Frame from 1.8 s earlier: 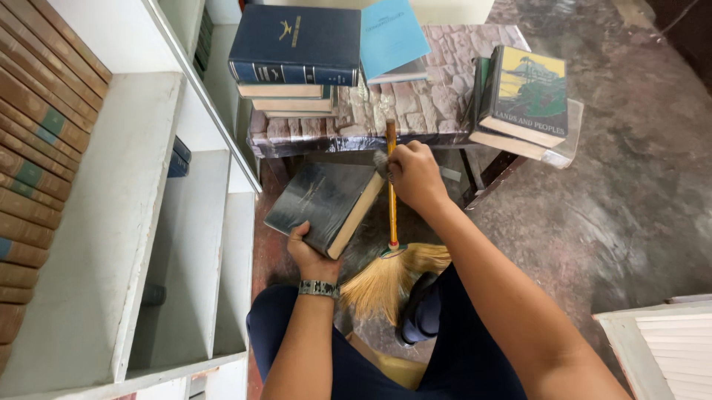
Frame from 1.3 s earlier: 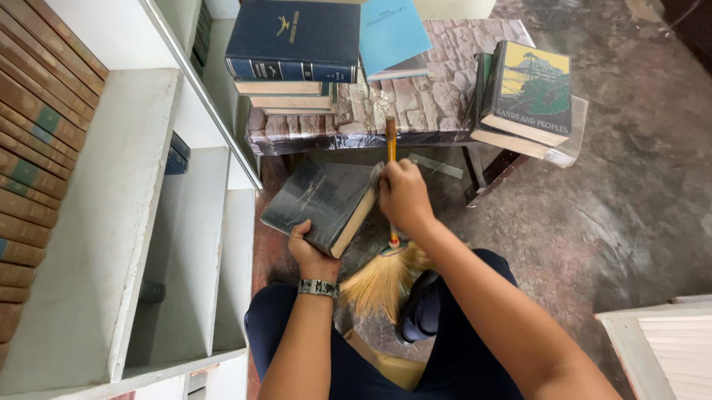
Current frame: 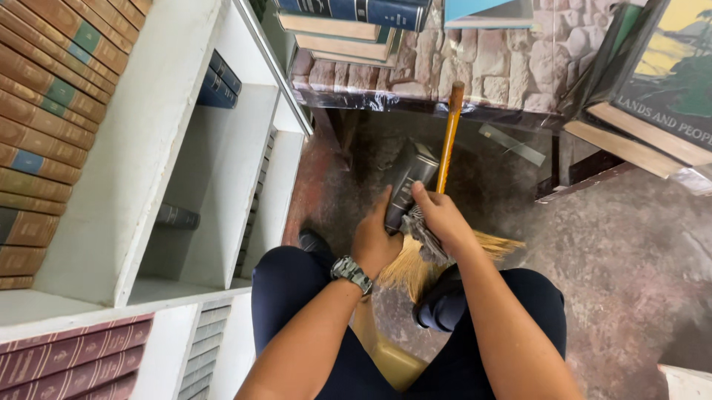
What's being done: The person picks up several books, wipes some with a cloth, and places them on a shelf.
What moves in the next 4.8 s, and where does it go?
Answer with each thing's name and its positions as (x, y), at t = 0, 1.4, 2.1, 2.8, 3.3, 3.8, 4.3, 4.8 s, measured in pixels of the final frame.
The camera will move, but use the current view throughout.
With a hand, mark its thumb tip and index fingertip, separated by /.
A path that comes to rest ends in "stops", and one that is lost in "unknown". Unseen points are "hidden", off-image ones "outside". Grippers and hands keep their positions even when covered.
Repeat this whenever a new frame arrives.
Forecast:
dark grey-blue hardcover book: (409, 183) (340, 175) (358, 162) (341, 187) (285, 163) (247, 158) (231, 138) (220, 118)
grey striped cloth: (423, 233) hidden hidden hidden hidden (376, 228) (374, 236) (373, 244)
left hand: (397, 238)/(392, 190) (339, 203)/(340, 200) (353, 192)/(352, 188) (355, 188)/(342, 192) (303, 169)/(286, 175) (255, 147)/(249, 161) (196, 105)/(188, 126) (177, 100)/(181, 96)
right hand: (410, 187)/(410, 200) (349, 230)/(357, 186) (367, 220)/(376, 177) (360, 239)/(354, 195) (366, 242)/(363, 198) (357, 238)/(354, 197) (355, 242)/(354, 207) (356, 253)/(355, 219)

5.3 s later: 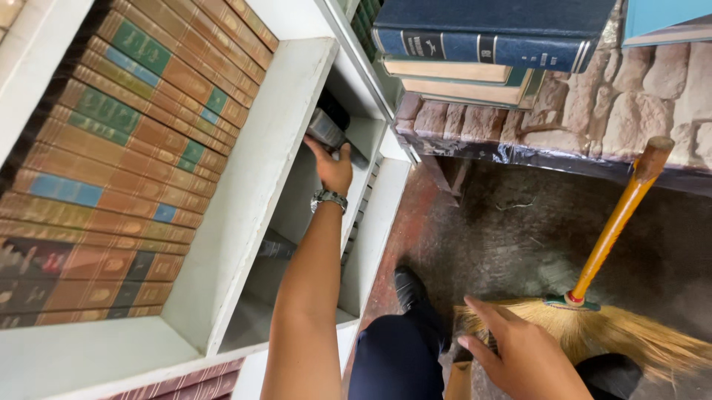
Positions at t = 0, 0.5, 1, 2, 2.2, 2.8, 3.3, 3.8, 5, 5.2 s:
navy Encyclopedia Americana book: (489, 29) (489, 29) (489, 29) (489, 29) outside (528, 29) (521, 209) (498, 250) (334, 243) (327, 242)
grey striped cloth: (489, 342) hidden hidden (519, 349) (517, 341) (527, 345) (585, 344) (577, 348) (540, 363) (530, 355)
left hand: (348, 143)/(298, 132) (332, 122)/(294, 122) (313, 114)/(285, 129) (468, 116)/(460, 120) (544, 30)/(525, 74) (513, 89)/(507, 88) (495, 260)/(471, 213) (469, 284)/(454, 241) (351, 267)/(331, 262) (345, 265)/(325, 261)
right hand: (466, 346)/(470, 301) (470, 352)/(473, 306) (470, 356)/(470, 312) (499, 347)/(500, 303) (497, 342)/(499, 299) (503, 338)/(505, 293) (653, 285)/(624, 268) (562, 290)/(582, 266) (514, 324)/(517, 293) (509, 323)/(511, 291)

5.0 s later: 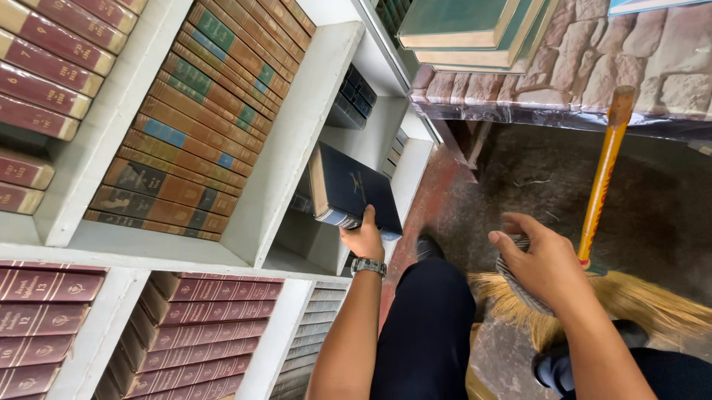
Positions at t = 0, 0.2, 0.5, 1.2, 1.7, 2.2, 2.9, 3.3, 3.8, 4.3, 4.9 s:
navy Encyclopedia Americana book: (356, 191) (350, 189) (341, 187) (350, 127) (348, 117) stops
dark grey hardcover book: (301, 203) (301, 203) (301, 203) (301, 203) (301, 203) (301, 203) (301, 203) (301, 203) (301, 203) (307, 209) (323, 192)
grey striped cloth: (517, 276) (511, 271) (508, 277) (509, 278) (504, 275) (511, 248) (532, 263) (519, 260) (520, 257) (515, 266) (502, 257)
left hand: (370, 213)/(354, 211) (365, 211)/(349, 210) (350, 195)/(335, 198) (363, 129)/(333, 130) (360, 125)/(331, 129) (409, 198)/(407, 193) (540, 192)/(537, 187) (519, 180)/(523, 172) (438, 192)/(432, 176) (325, 205)/(298, 228) (323, 190)/(321, 202)
right hand: (496, 242)/(504, 224) (492, 243)/(500, 224) (487, 250)/(494, 229) (490, 270)/(499, 249) (485, 267)/(494, 244) (494, 249)/(500, 228) (525, 233)/(522, 216) (510, 230)/(506, 222) (507, 231)/(506, 217) (501, 238)/(503, 224) (490, 242)/(492, 228)

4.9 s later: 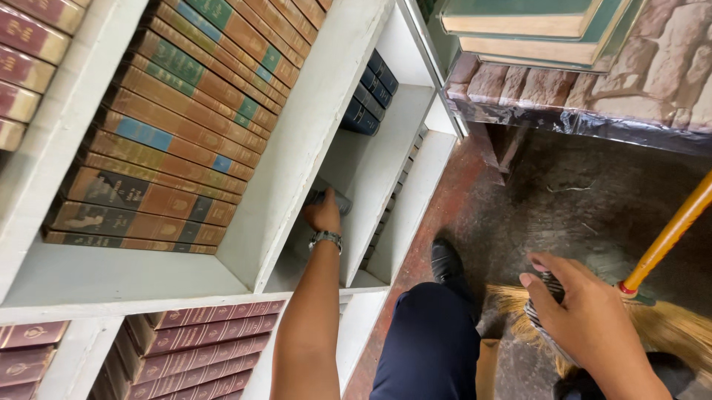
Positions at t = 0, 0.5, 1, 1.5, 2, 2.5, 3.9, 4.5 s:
dark grey hardcover book: (330, 198) (353, 130) (361, 137) stops
grey striped cloth: (543, 306) (551, 308) (549, 284) (591, 308) (587, 284) (565, 298) (565, 316) (591, 301)
left hand: (331, 195)/(328, 207) (362, 119)/(324, 125) (402, 138)/(371, 151) (612, 245)/(613, 222) (584, 206)/(594, 196) (604, 213)/(623, 226) (588, 196)/(584, 238) (588, 206)/(570, 184)
right hand: (530, 287)/(531, 265) (532, 293)/(535, 273) (532, 282)/(534, 261) (592, 263)/(582, 257) (580, 264)/(611, 210) (571, 278)/(607, 219) (555, 289)/(562, 234) (571, 274)/(588, 289)

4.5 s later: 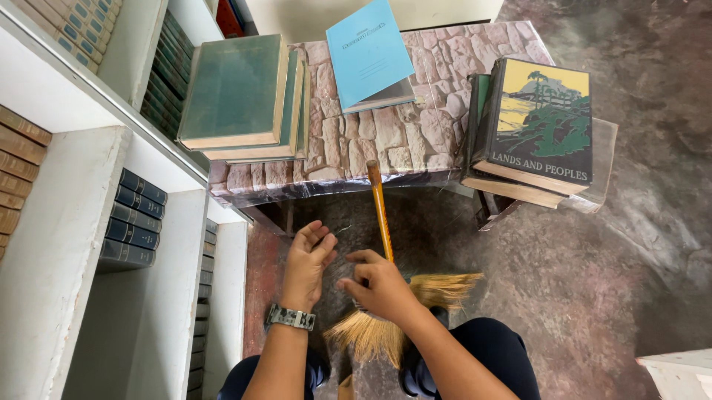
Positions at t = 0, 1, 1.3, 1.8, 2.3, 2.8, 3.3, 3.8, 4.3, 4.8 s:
grey striped cloth: (363, 300) (364, 287) (362, 289) (366, 287) (397, 273) (365, 241) (400, 240) (423, 245) (377, 224) (244, 169)
left hand: (334, 240)/(321, 231) (345, 243)/(340, 239) (326, 235)/(335, 235) (338, 238)/(332, 234) (382, 259)/(384, 245) (363, 247)/(363, 237) (388, 281)/(392, 249) (360, 240)/(361, 243) (338, 233)/(339, 229) (250, 235)/(253, 229)
right hand: (345, 289)/(358, 293) (358, 267)/(347, 263) (356, 267)/(345, 265) (350, 270)/(357, 274) (403, 239)/(404, 230) (399, 252)/(402, 240) (395, 259)/(407, 234) (426, 254)/(435, 224) (396, 222)/(384, 207) (238, 124)/(296, 165)

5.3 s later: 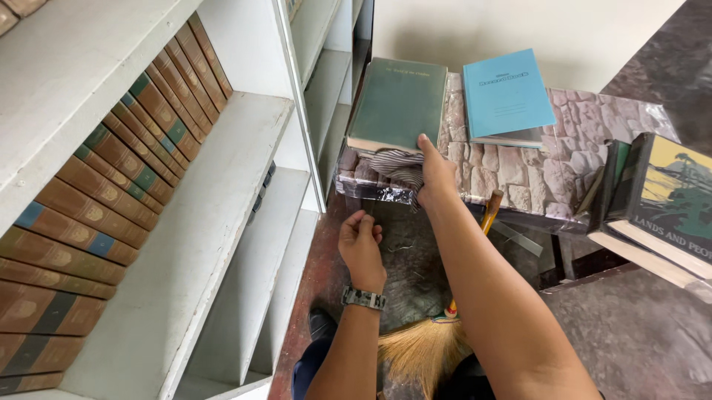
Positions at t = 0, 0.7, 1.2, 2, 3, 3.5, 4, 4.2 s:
green hardcover book: (398, 106) (434, 247) (437, 248) (419, 247) (264, 332) (208, 360) (184, 366) (193, 362)
grey striped cloth: (396, 166) (487, 317) (480, 315) (469, 311) (450, 308) (452, 316) (435, 313) (440, 316)
left hand: (368, 223)/(366, 219) (388, 227)/(416, 219) (413, 236)/(417, 219) (388, 231)/(397, 228) (277, 342)/(265, 344) (193, 348)/(173, 363) (226, 356)/(204, 342) (282, 327)/(267, 310)
right hand: (421, 141)/(433, 160) (486, 269)/(469, 278) (470, 266)/(456, 279) (471, 265)/(465, 271) (457, 280)/(456, 269) (456, 287)/(449, 284) (435, 285)/(431, 288) (440, 286)/(436, 291)

